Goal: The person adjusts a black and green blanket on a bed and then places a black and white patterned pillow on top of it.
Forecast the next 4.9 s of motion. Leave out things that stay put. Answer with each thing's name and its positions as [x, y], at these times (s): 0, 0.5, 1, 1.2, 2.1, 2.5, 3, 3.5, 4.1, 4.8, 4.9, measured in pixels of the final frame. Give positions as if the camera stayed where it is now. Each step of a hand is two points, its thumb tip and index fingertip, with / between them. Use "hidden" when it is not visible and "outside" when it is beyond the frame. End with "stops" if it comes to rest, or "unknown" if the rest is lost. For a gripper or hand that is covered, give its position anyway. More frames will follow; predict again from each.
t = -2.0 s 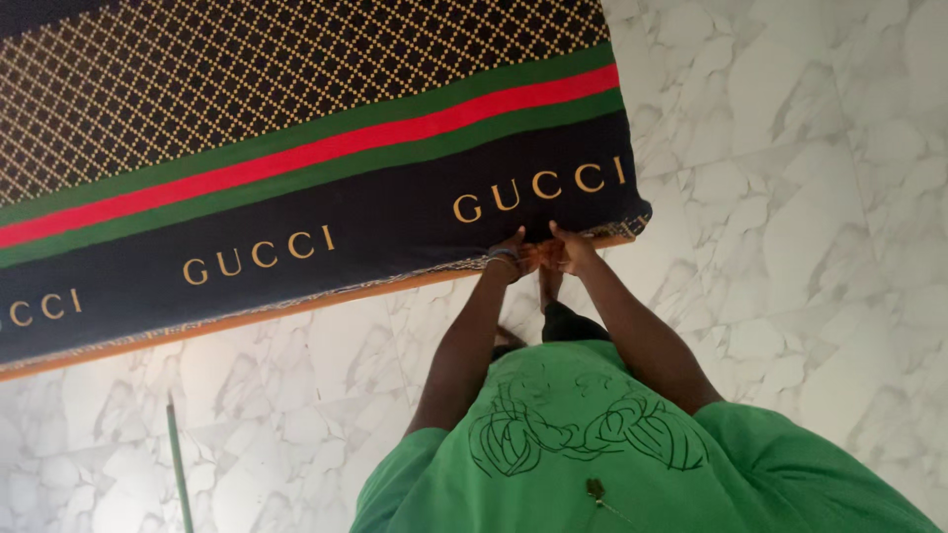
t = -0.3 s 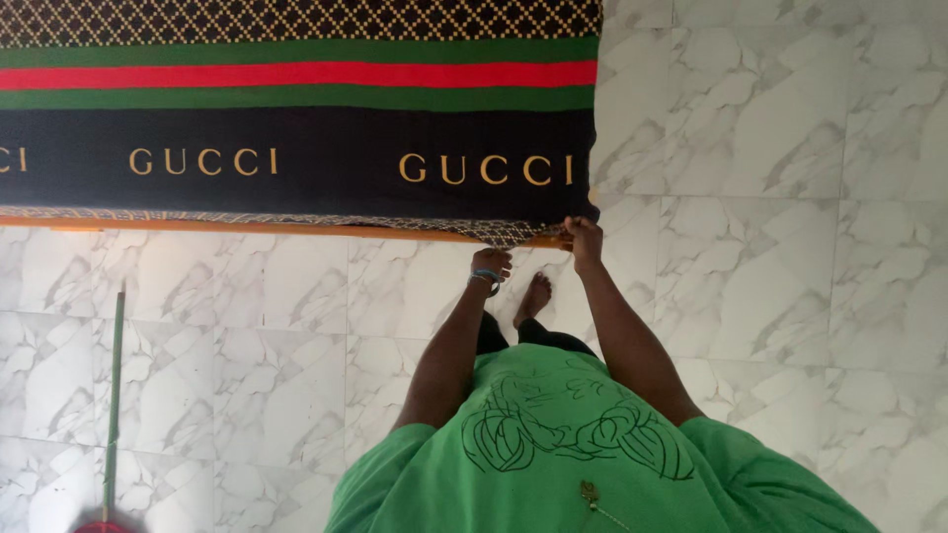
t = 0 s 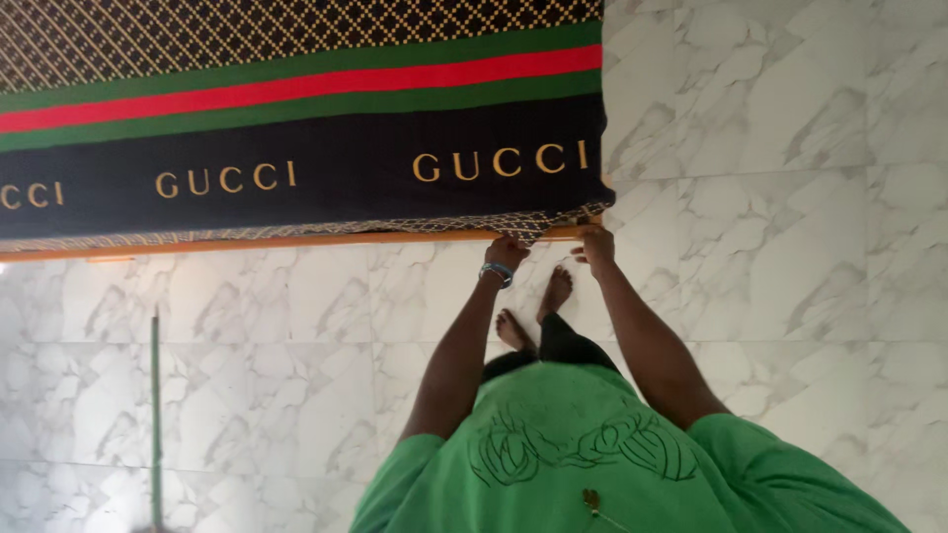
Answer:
black, green and red Gucci blanket: [304, 116] [344, 113] [381, 140] [390, 148] [391, 146] [400, 134] [398, 139] [390, 140] [378, 149] [394, 163] [393, 165]
left hand: [532, 250]/[523, 247] [543, 244]/[523, 213] [564, 245]/[547, 218] [566, 238]/[561, 219] [579, 236]/[578, 218] [596, 222]/[594, 200] [574, 232]/[581, 206] [523, 243]/[535, 229] [495, 249]/[502, 224] [453, 247]/[448, 221] [442, 252]/[439, 225]
right hand: [578, 225]/[578, 224] [562, 216]/[573, 208] [585, 209]/[589, 206] [587, 215]/[586, 216] [596, 220]/[600, 209] [586, 204]/[575, 203] [594, 229]/[588, 222] [556, 227]/[555, 220] [515, 235]/[514, 226] [480, 227]/[460, 217] [481, 228]/[465, 219]

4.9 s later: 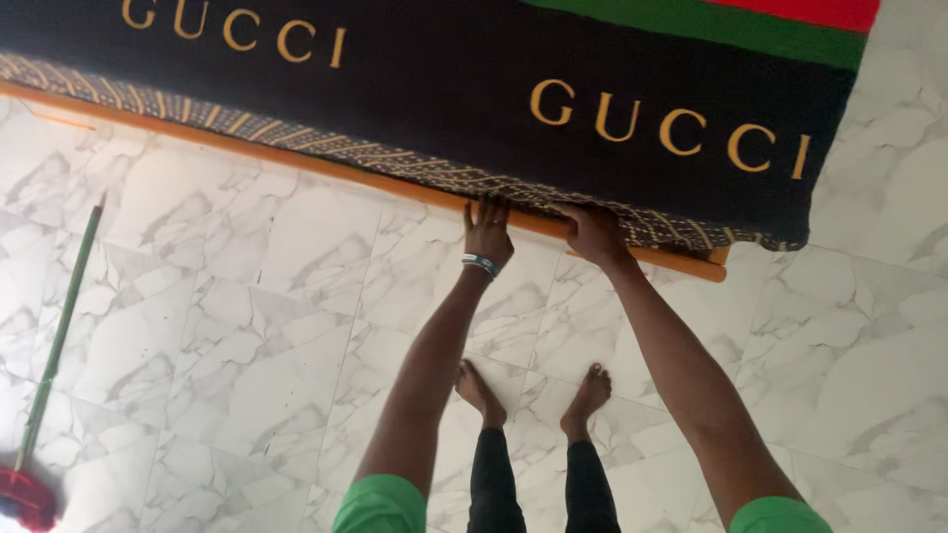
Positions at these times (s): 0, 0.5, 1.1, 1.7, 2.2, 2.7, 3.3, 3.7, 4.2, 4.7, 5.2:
black, green and red Gucci blanket: [481, 96] [445, 74] [375, 17] outside outside outside outside outside outside outside outside
left hand: [499, 235]/[507, 200] [455, 222]/[476, 189] [433, 156]/[412, 69] [421, 141]/[423, 66] [422, 141]/[430, 76] [424, 148]/[434, 83] [438, 164]/[449, 85] [445, 179]/[461, 81] [386, 163]/[425, 109] [355, 134]/[374, 116] [357, 151]/[361, 149]
right hand: [572, 222]/[554, 203] [519, 210]/[508, 188] [432, 126]/[451, 71] [434, 163]/[446, 87] [426, 160]/[444, 86] [436, 163]/[448, 92] [457, 172]/[471, 105] [470, 169]/[482, 94] [433, 126]/[464, 85] [413, 158]/[412, 112] [413, 156]/[413, 138]

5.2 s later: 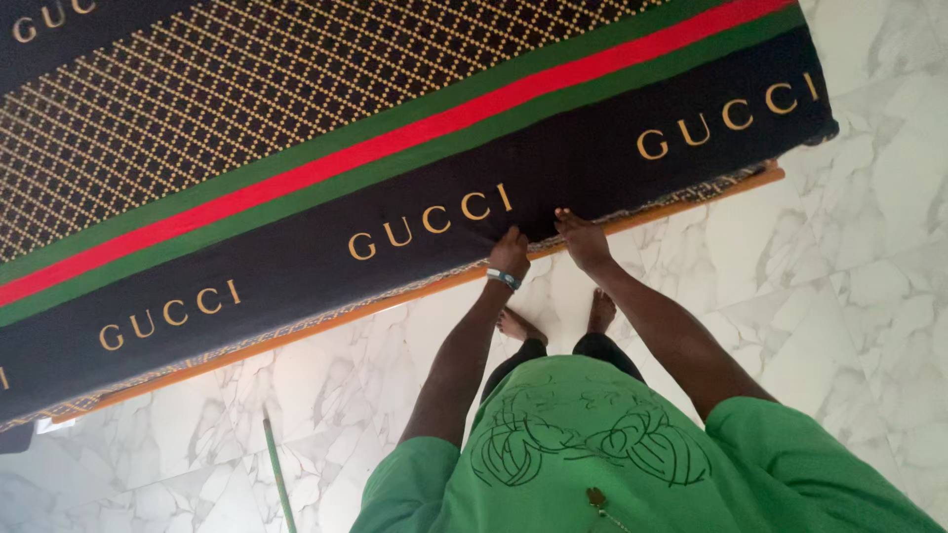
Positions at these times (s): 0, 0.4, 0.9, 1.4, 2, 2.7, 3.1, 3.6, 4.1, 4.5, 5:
black, green and red Gucci blanket: [378, 155] [368, 156] [358, 155] [367, 158] [376, 175] [373, 182] [372, 178] [374, 181] [364, 177] [336, 184] [318, 188]
left hand: [521, 247]/[524, 244] [519, 249]/[522, 244] [489, 251]/[491, 249] [486, 261]/[480, 235] [463, 262]/[470, 244] [452, 264]/[454, 250] [446, 267]/[444, 252] [425, 276]/[411, 256] [408, 274]/[410, 268] [400, 278]/[397, 274] [369, 284]/[370, 279]
right hand: [564, 227]/[555, 217] [549, 233]/[544, 216] [520, 244]/[518, 226] [522, 245]/[519, 223] [486, 258]/[475, 243] [494, 265]/[478, 243] [454, 269]/[435, 241] [443, 243]/[434, 240] [411, 267]/[390, 242] [400, 278]/[376, 248] [376, 276]/[374, 255]

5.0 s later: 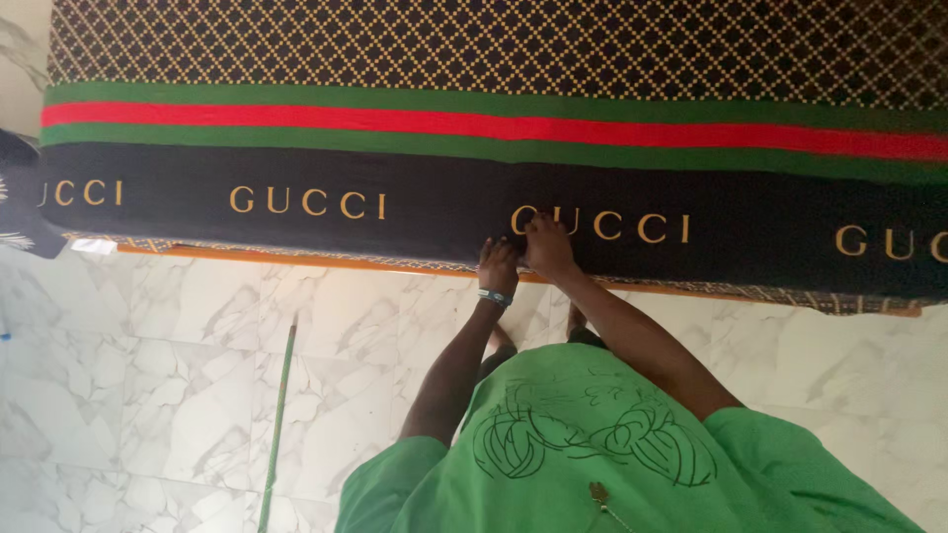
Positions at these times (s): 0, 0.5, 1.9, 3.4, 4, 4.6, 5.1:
black, green and red Gucci blanket: [511, 145] [492, 141] [473, 149] [430, 138] [417, 150] [362, 152] [379, 157]
left hand: [516, 256]/[519, 251] [499, 258]/[505, 250] [455, 246]/[456, 241] [403, 248]/[408, 245] [402, 251]/[403, 253] [387, 254]/[384, 242] [367, 250]/[370, 244]
right hand: [524, 250]/[530, 229] [502, 260]/[505, 219] [463, 246]/[460, 222] [428, 249]/[426, 228] [425, 248]/[425, 226] [423, 267]/[419, 247] [425, 271]/[418, 257]

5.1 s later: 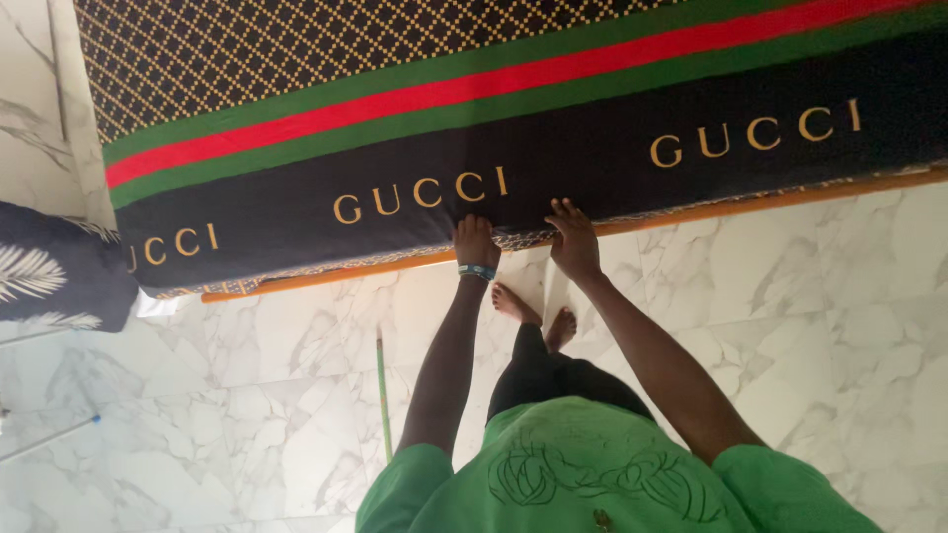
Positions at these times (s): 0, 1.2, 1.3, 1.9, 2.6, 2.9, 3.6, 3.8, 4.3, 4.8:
black, green and red Gucci blanket: [481, 121] [460, 166] [461, 166] [466, 160] [473, 156] [463, 159] [421, 186] [413, 181] [396, 180] [396, 181]
left hand: [485, 228]/[487, 221] [479, 231]/[482, 237] [476, 229]/[479, 234] [508, 229]/[526, 223] [486, 251]/[514, 239] [449, 266]/[461, 255] [378, 255]/[386, 245] [374, 261]/[383, 253] [347, 257]/[364, 256] [330, 271]/[344, 269]
right hand: [560, 233]/[549, 219] [563, 211]/[556, 208] [561, 210]/[551, 207] [594, 215]/[582, 213] [582, 240]/[564, 240] [523, 235]/[518, 236] [452, 252]/[443, 253] [444, 252]/[439, 251] [445, 257]/[441, 255] [432, 254]/[429, 253]

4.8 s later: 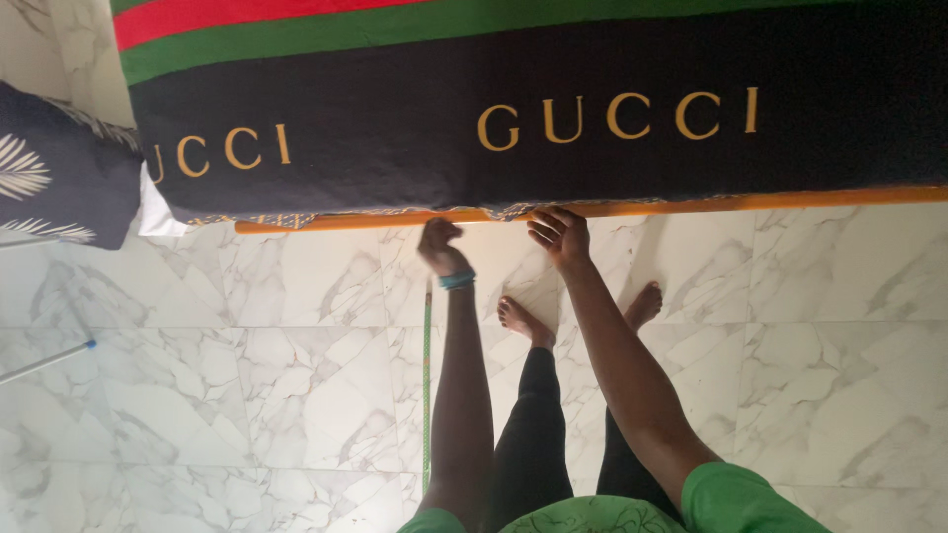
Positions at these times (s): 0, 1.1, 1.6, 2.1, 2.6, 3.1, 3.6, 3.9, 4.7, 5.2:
black, green and red Gucci blanket: [526, 104] [526, 103] [529, 97] [534, 71] [503, 78] [454, 91] [400, 99] [383, 91] [345, 58] [354, 94]
left hand: [433, 219]/[449, 218] [489, 208]/[480, 201] [506, 197]/[507, 194] [371, 232]/[397, 226] [363, 205]/[386, 218] [331, 204]/[349, 216] [266, 196]/[291, 211] [256, 201]/[277, 216] [200, 195]/[215, 209] [221, 202]/[227, 200]
right hand: [559, 211]/[552, 208] [534, 214]/[539, 195] [528, 227]/[530, 205] [486, 236]/[487, 226] [416, 230]/[411, 220] [365, 226]/[359, 218] [316, 224]/[324, 210] [294, 230]/[289, 221] [253, 222]/[259, 223] [264, 235]/[262, 216]

